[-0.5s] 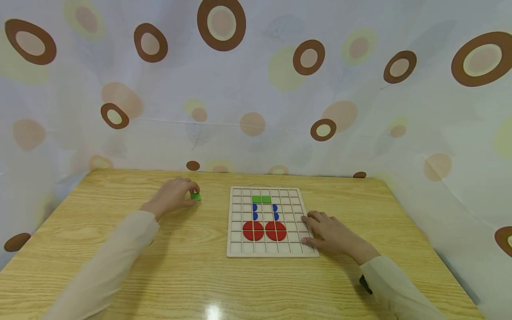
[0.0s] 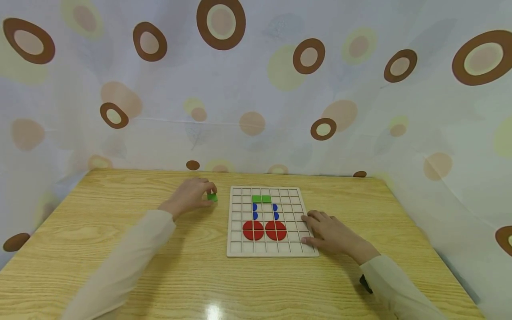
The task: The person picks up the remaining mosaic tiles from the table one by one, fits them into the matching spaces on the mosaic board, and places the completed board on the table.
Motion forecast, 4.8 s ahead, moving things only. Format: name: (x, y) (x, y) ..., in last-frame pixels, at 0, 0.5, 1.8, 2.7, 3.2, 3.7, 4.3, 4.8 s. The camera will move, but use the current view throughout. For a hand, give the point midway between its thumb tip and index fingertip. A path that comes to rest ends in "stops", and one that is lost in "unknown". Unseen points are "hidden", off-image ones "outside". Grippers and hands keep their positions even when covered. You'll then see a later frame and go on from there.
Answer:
green square mosaic tile: (212, 197) (235, 199) (273, 198) stops
left hand: (222, 197) (243, 199) (282, 198) stops

